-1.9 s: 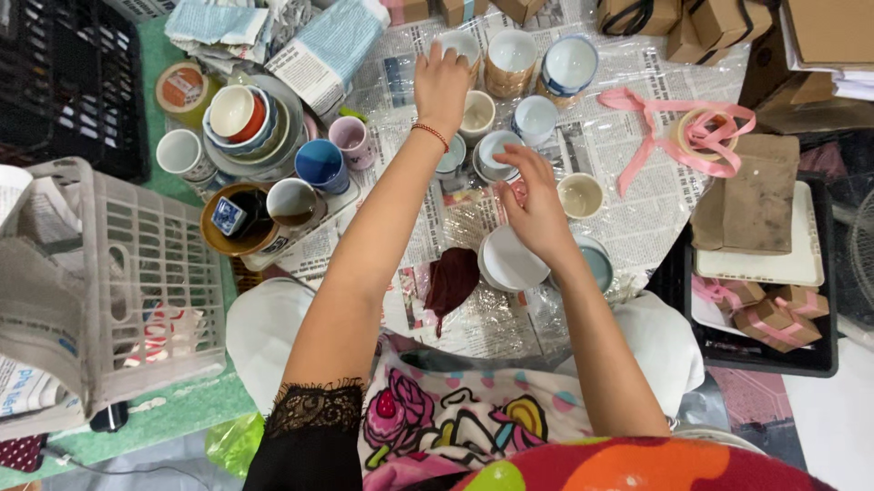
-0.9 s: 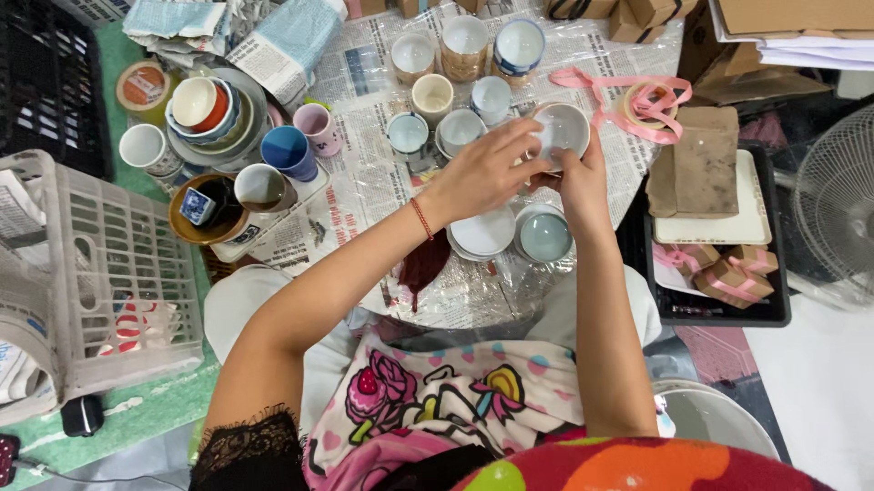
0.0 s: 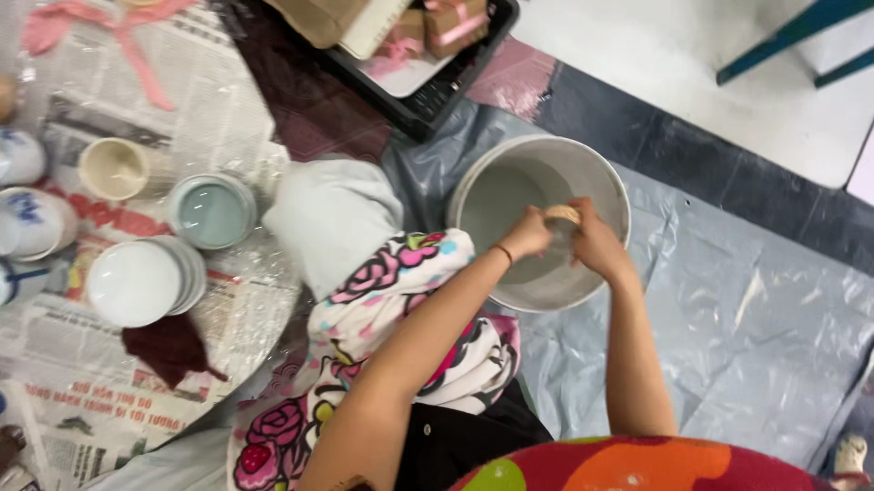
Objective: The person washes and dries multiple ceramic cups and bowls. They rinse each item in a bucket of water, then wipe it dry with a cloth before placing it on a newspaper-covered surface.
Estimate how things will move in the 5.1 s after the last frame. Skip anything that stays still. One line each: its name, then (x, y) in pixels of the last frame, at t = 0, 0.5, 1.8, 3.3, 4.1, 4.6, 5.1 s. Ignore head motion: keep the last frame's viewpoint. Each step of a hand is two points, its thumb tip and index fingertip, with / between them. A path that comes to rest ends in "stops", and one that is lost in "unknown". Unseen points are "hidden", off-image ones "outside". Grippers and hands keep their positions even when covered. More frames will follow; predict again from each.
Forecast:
tan ceramic cup with white interior: (559, 222) (509, 199) (490, 199) (489, 195) (487, 204) (487, 198) (494, 196)
left hand: (549, 226)/(547, 215) (501, 204)/(492, 203) (491, 210)/(492, 206) (480, 195)/(478, 189) (476, 209)/(472, 205) (484, 202)/(486, 199) (491, 202)/(469, 195)
right hand: (574, 233)/(568, 206) (513, 208)/(508, 198) (497, 201)/(497, 211) (494, 198)/(494, 199) (495, 207)/(490, 201) (502, 202)/(491, 188) (496, 198)/(495, 190)

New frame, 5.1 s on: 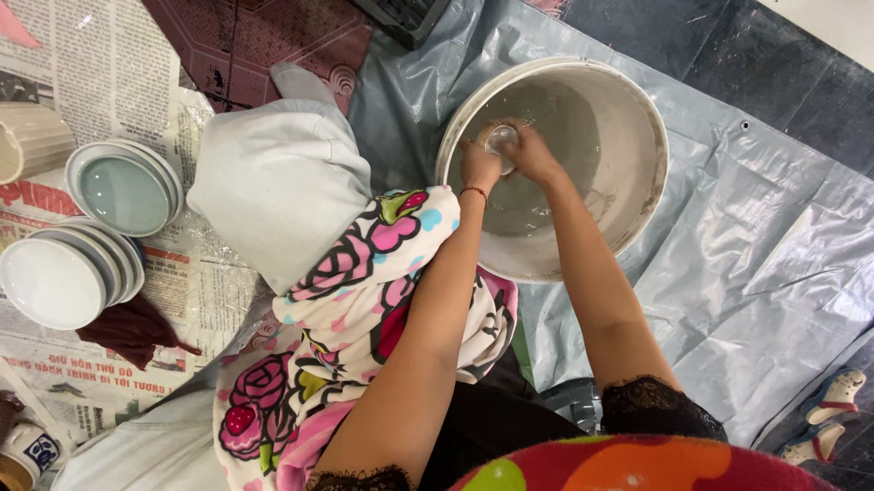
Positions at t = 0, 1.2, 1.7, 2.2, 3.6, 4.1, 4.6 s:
tan ceramic cup with white interior: (500, 143) (571, 149) (600, 237) (102, 484) outside outside outside
dark maroon cloth: (132, 331) (132, 331) (132, 331) (132, 331) (307, 366) (250, 412) (241, 469)
left hand: (495, 150)/(469, 138) (541, 126)/(547, 121) (572, 266)/(569, 230) outside (189, 461)/(188, 426) outside/(158, 484) outside
right hand: (503, 149)/(502, 135) (549, 179)/(581, 131) (621, 233)/(592, 205) outside/(106, 431) outside outside outside

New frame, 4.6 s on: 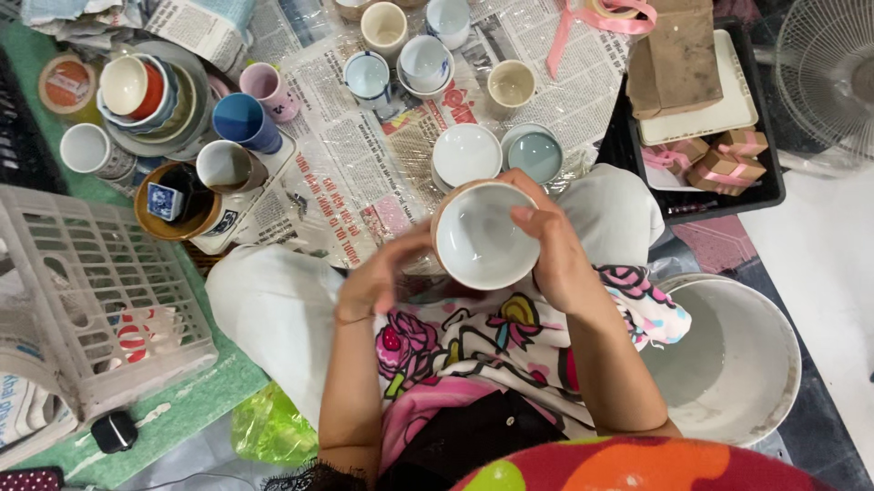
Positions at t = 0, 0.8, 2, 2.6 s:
tan ceramic cup with white interior: (486, 233) (435, 242) (482, 258) (505, 268)
dark maroon cloth: (426, 282) (449, 306) (456, 294) (461, 285)
left hand: (403, 305)/(442, 248) (460, 256)/(483, 231) (518, 273)/(500, 225) (502, 272)/(501, 227)
right hand: (520, 214)/(486, 211) (459, 233)/(450, 201) (566, 242)/(546, 236) (529, 245)/(521, 222)

